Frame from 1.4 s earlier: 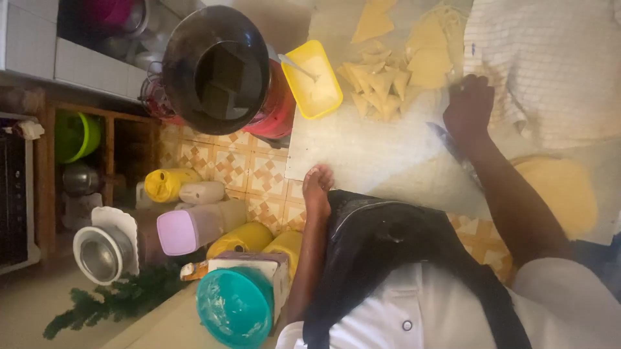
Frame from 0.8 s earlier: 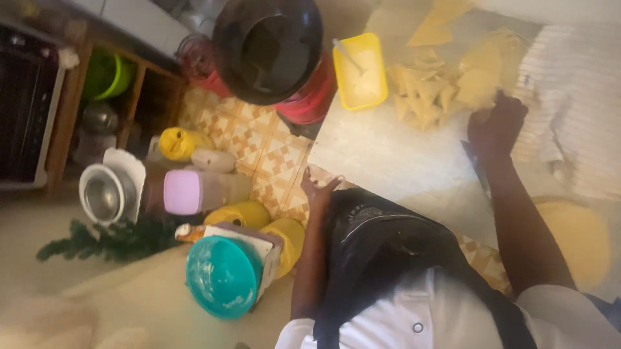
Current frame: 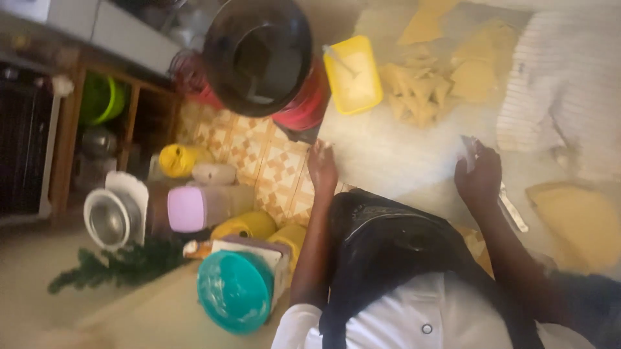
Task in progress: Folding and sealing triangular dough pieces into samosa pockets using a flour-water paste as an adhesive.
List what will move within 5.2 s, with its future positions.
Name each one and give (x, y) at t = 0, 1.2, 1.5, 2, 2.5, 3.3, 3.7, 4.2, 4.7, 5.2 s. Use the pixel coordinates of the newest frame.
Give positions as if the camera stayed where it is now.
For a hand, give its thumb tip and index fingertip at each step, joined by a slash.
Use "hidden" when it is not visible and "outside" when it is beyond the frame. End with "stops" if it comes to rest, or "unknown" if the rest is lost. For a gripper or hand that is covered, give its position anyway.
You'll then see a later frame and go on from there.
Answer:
thin yellow dough sheet: hidden hidden outside (457, 168) (400, 152) (372, 147) (372, 145) (359, 144) stops
left hand: (330, 145)/(320, 139) (354, 115)/(348, 108) (357, 123)/(357, 119) (447, 168)/(466, 159) (391, 134)/(396, 139) (350, 155)/(340, 136) (349, 155)/(343, 141) (343, 152)/(333, 135) (356, 167)/(358, 160) (361, 172)/(361, 160)
right hand: (459, 156)/(474, 140) outside outside (476, 171)/(496, 153) (410, 164)/(421, 139) (397, 138)/(406, 123) (399, 137)/(414, 110) (375, 155)/(374, 147) (371, 163)/(374, 151) (358, 139)/(378, 105)

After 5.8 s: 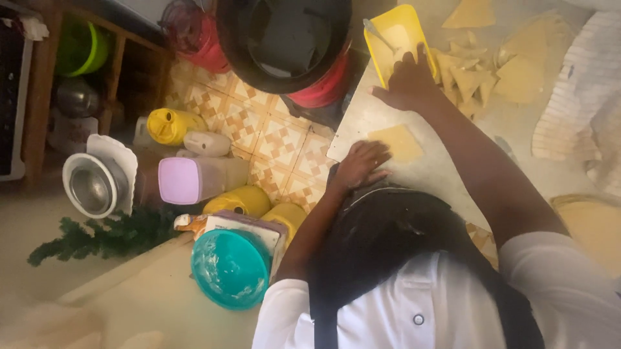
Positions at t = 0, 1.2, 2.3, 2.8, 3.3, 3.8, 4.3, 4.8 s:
left hand: (387, 173)/(390, 156) (390, 172)/(391, 157) (390, 171)/(389, 160) (390, 169)/(389, 157) (392, 170)/(390, 158) (389, 168)/(390, 156) (389, 159)/(388, 154) (387, 157)/(382, 140)
right hand: (367, 88)/(402, 88) (397, 153)/(403, 135) (405, 172)/(413, 159) (369, 82)/(406, 92) (422, 100)/(420, 110) (403, 173)/(410, 154) (405, 178)/(409, 160) (401, 173)/(402, 154)

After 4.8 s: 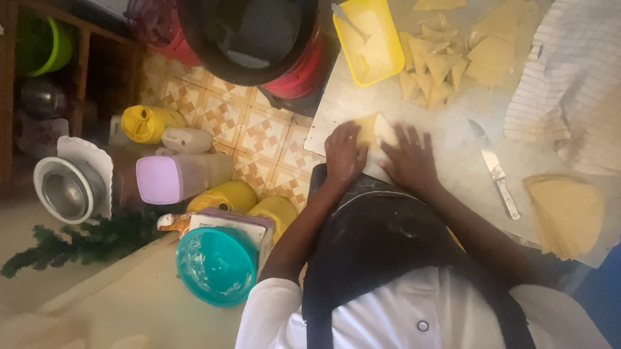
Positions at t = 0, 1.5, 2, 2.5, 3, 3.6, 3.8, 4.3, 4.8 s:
thin yellow dough sheet: (375, 131) (383, 128) (385, 136) (386, 139) (382, 141) (405, 145) (407, 145) (457, 112) (503, 44)
left hand: (365, 146)/(359, 128) (377, 139)/(384, 132) (377, 139)/(386, 119) (380, 131)/(387, 120) (383, 140)/(385, 135) (398, 148)/(405, 141) (396, 149)/(405, 143) (396, 137)/(400, 112) (384, 141)/(383, 125)
right hand: (379, 161)/(380, 142) (397, 130)/(406, 115) (399, 131)/(406, 119) (390, 146)/(392, 130) (396, 140)/(406, 117) (432, 147)/(432, 135) (432, 146)/(443, 124) (481, 114)/(482, 117) (561, 117)/(551, 111)

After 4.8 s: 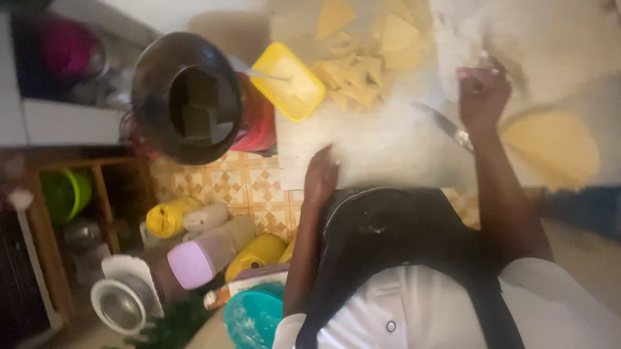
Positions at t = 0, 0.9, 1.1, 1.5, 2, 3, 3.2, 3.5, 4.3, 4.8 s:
thin yellow dough sheet: hidden hidden hidden (575, 148) (490, 149) (365, 146) (362, 151) (356, 141) (355, 150) (358, 151)
kitchen knife with pale handle: (456, 134) (456, 134) (456, 134) (456, 134) (456, 134) (456, 134) (456, 134) (456, 134) (455, 132) (399, 148)
left hand: (336, 160)/(331, 146) (347, 161)/(343, 147) (346, 162)/(343, 148) (345, 160)/(343, 147) (390, 161)/(405, 161) (363, 178)/(364, 157) (349, 175)/(347, 160) (326, 148)/(319, 138) (328, 162)/(326, 144) (345, 132)/(352, 123)
right hand: (470, 74)/(459, 73) (587, 143)/(620, 129) (610, 142)/outside (611, 145)/(615, 132) (509, 130)/(508, 124) (368, 124)/(374, 96) (389, 124)/(390, 113) (380, 122)/(390, 106) (458, 137)/(459, 136) (409, 167)/(405, 147)

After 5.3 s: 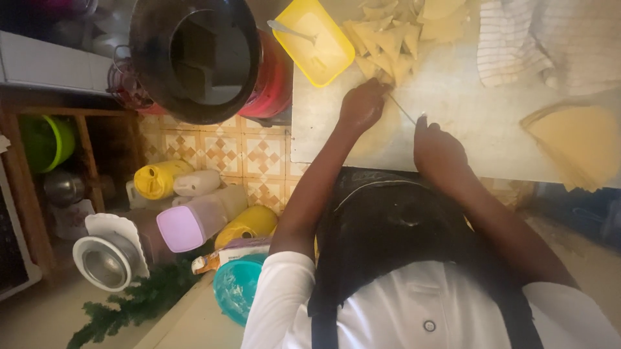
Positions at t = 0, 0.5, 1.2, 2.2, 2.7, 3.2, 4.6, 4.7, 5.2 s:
thin yellow dough sheet: (378, 131) (380, 129) (386, 125) (367, 129) (372, 133) (373, 134) (377, 128) (370, 125) (347, 123)
kitchen knife with pale handle: (414, 123) (415, 124) (438, 149) (407, 120) (398, 115) (414, 134) (468, 121) stops
left hand: (382, 97)/(388, 87) (384, 95)/(387, 89) (386, 96)/(394, 85) (344, 112)/(342, 99) (367, 99)/(371, 98) (365, 105)/(367, 93) (361, 151)/(359, 135) (348, 142)/(341, 126) (331, 131)/(322, 119)
right hand: (423, 143)/(426, 120) (421, 145)/(426, 123) (439, 172)/(451, 147) (422, 135)/(414, 117) (412, 128)/(410, 126) (426, 155)/(422, 132) (390, 109)/(413, 75) (384, 111)/(408, 78) (364, 127)/(362, 121)

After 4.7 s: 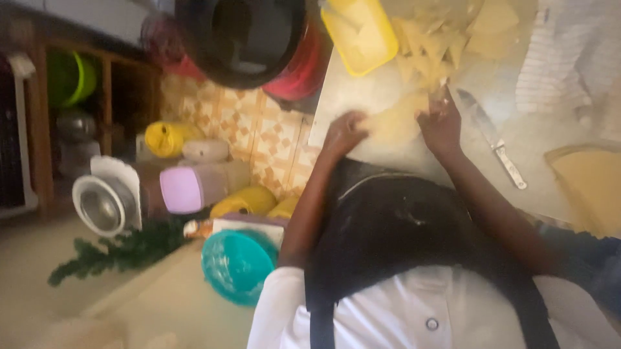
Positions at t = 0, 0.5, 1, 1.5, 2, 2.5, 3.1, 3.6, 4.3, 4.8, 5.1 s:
thin yellow dough sheet: (395, 120) (372, 114) (374, 114) (374, 114) (379, 116) (378, 116) (379, 116) (373, 119) (371, 118) (373, 118) (377, 119)
left hand: (368, 133)/(364, 116) (354, 118)/(348, 104) (375, 145)/(377, 136) stops
right hand: (413, 108)/(445, 81) (388, 122)/(387, 115) (385, 137)/(389, 127) (375, 117)/(388, 89) (330, 71)/(369, 68) (332, 66)/(366, 61) (373, 59)/(373, 77) (392, 144)/(394, 128) (380, 137)/(385, 117) (388, 121)/(392, 96) (340, 73)/(373, 58)

